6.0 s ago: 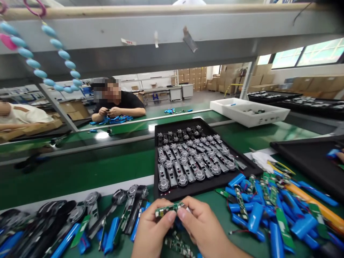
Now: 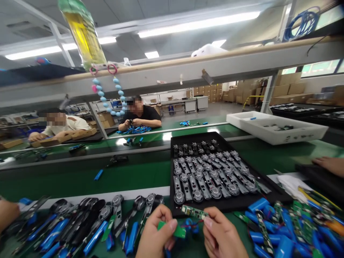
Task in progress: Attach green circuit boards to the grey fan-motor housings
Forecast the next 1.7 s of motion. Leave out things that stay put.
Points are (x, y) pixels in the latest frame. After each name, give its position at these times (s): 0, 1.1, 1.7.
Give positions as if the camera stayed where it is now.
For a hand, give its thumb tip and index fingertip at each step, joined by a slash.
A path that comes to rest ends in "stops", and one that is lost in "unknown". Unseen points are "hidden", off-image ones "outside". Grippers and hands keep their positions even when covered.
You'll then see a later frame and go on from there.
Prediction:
narrow green circuit board: (193, 212) (175, 227) (176, 224)
left hand: (176, 219)/(168, 228) (179, 221)/(185, 237) (178, 217)/(179, 238)
right hand: (206, 215)/(200, 224) (190, 232)/(186, 235) (193, 233)/(185, 242)

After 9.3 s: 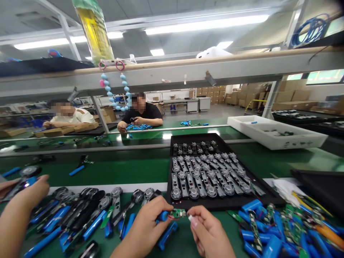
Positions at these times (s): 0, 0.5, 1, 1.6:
green circuit board with red wire: (178, 213) (179, 215) (180, 215) (179, 221)
left hand: (171, 214)/(175, 215) (170, 216)/(175, 216) (169, 214)/(175, 216) (168, 222)/(176, 218)
right hand: (186, 213)/(187, 218) (186, 215)/(185, 221) (187, 215)/(185, 221) (182, 225)/(183, 225)

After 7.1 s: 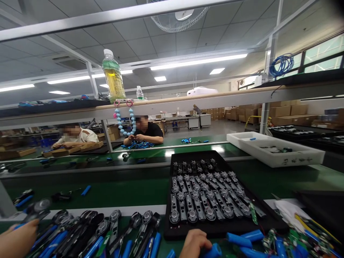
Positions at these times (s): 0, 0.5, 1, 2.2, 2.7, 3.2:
blue cylindrical battery: hidden (178, 244) (205, 240) (252, 230) stops

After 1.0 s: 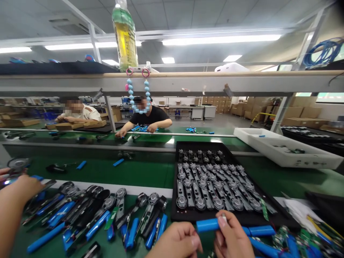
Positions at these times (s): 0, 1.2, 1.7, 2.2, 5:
blue cylindrical battery: (208, 225) (260, 223) (260, 223) (260, 223) hidden
left hand: (200, 240)/(196, 247) (211, 249)/(214, 242) unknown

